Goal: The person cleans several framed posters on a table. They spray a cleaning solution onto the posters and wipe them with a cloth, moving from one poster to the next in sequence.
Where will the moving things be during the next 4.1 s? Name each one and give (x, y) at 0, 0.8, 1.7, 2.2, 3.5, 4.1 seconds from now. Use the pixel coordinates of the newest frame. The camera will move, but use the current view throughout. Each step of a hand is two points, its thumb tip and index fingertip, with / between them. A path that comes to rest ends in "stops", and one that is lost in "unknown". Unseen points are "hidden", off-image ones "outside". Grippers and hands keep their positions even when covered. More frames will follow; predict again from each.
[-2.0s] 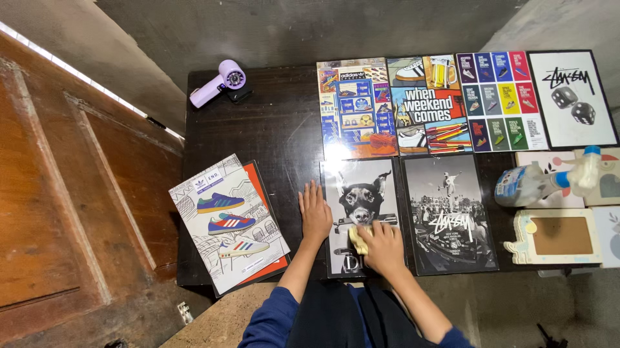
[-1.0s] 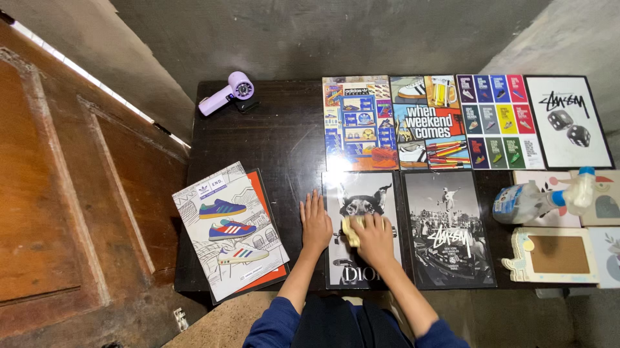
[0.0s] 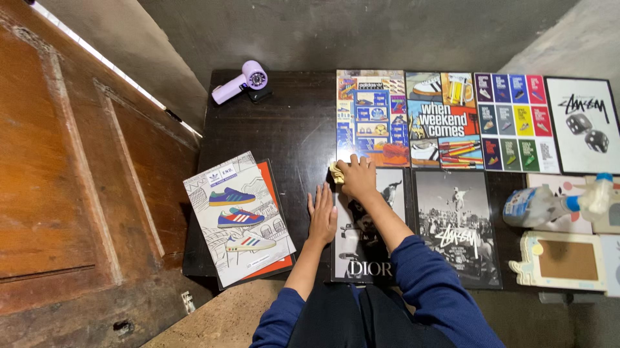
yellow cleaning cloth: (338, 173) (349, 246) (334, 252) (343, 232) (365, 226) (386, 207)
left hand: (334, 206)/(329, 187) (325, 198)/(316, 182) (326, 201)/(315, 183) (324, 202)/(316, 185) (338, 209)/(326, 193) (337, 201)/(327, 189)
right hand: (348, 184)/(340, 166) (358, 254)/(348, 233) (342, 256)/(333, 237) (355, 240)/(343, 220) (375, 242)/(365, 216) (386, 220)/(374, 194)

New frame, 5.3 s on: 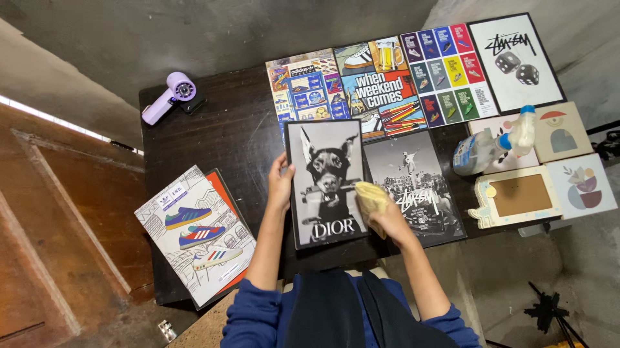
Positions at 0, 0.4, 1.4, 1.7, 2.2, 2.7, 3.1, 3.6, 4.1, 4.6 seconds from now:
yellow cleaning cloth: (371, 201) (333, 223) (324, 164) (318, 127) (333, 181) (338, 210) (328, 161) (325, 148) (332, 207) (321, 171)
black-and-white Dior dog poster: (327, 182) (315, 161) (318, 162) stops
left hand: (294, 167)/(289, 154) (282, 141)/(276, 132) (291, 189)/(284, 184) (296, 189)/(290, 188) (290, 184)/(284, 179) (290, 185)/(284, 176) stops
right hand: (372, 216)/(369, 187) (348, 232)/(327, 211) (334, 174)/(321, 155) (329, 134)/(316, 120) (344, 193)/(331, 171) (350, 225)/(334, 200) (340, 170)/(324, 152) (337, 158)/(322, 139) (345, 216)/(327, 196) (336, 177)/(318, 160)

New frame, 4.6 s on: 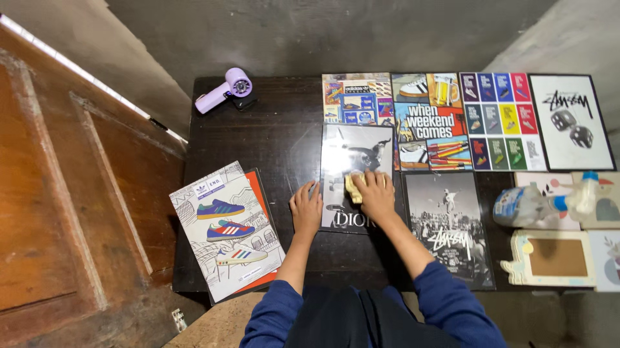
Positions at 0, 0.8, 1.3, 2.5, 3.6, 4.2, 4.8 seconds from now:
yellow cleaning cloth: (355, 188) (342, 185) (337, 219) (335, 179) (364, 154) (360, 156) (359, 224)
right hand: (368, 196)/(354, 176) (358, 193)/(339, 173) (346, 229)/(332, 206) (339, 190)/(333, 165) (373, 165)/(363, 144) (371, 167)/(360, 147) (368, 239)/(357, 212)

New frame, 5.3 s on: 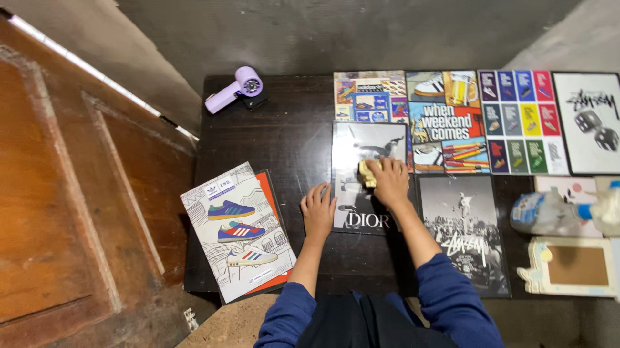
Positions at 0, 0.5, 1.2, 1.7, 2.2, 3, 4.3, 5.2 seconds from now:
yellow cleaning cloth: (368, 173) (368, 148) (369, 237) (416, 226) (466, 226) stops
black-and-white Dior dog poster: (369, 176) (370, 176) (367, 173) (367, 174) (366, 177) (366, 208) (379, 233) (379, 235)
left hand: (337, 199)/(328, 186) (337, 199)/(330, 186) (335, 196)/(327, 184) (355, 221)/(324, 188) (352, 221)/(326, 192) (345, 248)/(330, 228) (347, 263)/(340, 247) (355, 265)/(347, 244)
right hand: (381, 184)/(368, 162) (379, 161)/(368, 137) (378, 251)/(366, 225) (429, 248)/(424, 217) (396, 227)/(420, 197) (393, 226)/(404, 210) (402, 256)/(412, 242) (402, 250)/(411, 236)

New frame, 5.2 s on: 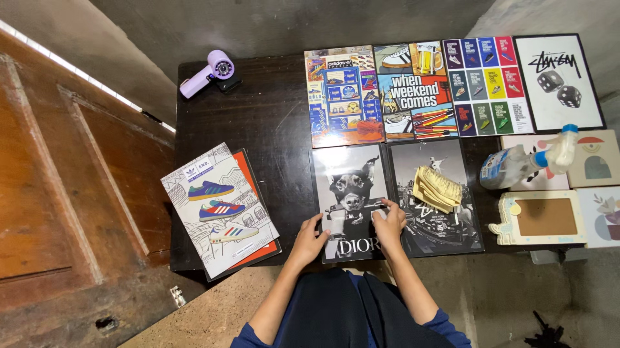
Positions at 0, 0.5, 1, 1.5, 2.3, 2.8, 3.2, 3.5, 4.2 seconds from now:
black-and-white Dior dog poster: (352, 202) (355, 198) (354, 197) (357, 216) stops
white Adidas three-sneaker poster: (220, 210) (220, 210) (220, 210) (220, 210) (220, 210) (219, 210) (221, 207) (230, 202) (317, 167)
left hand: (328, 230)/(320, 213) (329, 226)/(318, 206) (341, 234)/(327, 194) (343, 230)/(327, 197) (240, 222)/(211, 219) (236, 230)/(198, 242) (242, 230)/(197, 240) (244, 232)/(195, 241) (291, 195)/(284, 191)
right hand: (375, 214)/(384, 202) (372, 218)/(395, 196) (379, 212)/(397, 191) (381, 210)/(397, 190) (381, 212)/(397, 193) (339, 218)/(340, 195) (285, 216)/(282, 197) (270, 201)/(274, 191) (363, 173)/(361, 178)

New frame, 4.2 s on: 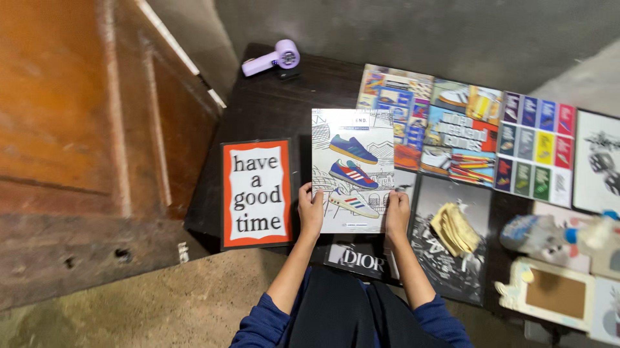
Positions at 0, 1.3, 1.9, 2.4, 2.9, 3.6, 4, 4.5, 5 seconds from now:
white Adidas three-sneaker poster: (353, 172) (393, 188) (390, 189) (389, 188) (385, 189) (391, 174) (447, 164) (456, 184) (417, 181)
left hand: (320, 191)/(314, 185) (358, 196)/(351, 191) (356, 198)/(348, 192) (354, 197)/(347, 192) (352, 197)/(347, 193) (359, 197)/(354, 187) (435, 237)/(441, 213) (432, 256)/(414, 204) (387, 215)/(383, 182)
right hand: (394, 192)/(390, 197) (419, 219)/(426, 216) (417, 217)/(425, 216) (417, 217)/(424, 215) (420, 212)/(420, 212) (394, 203)/(404, 185) (442, 192)/(429, 187) (455, 198)/(444, 186) (401, 204)/(407, 184)

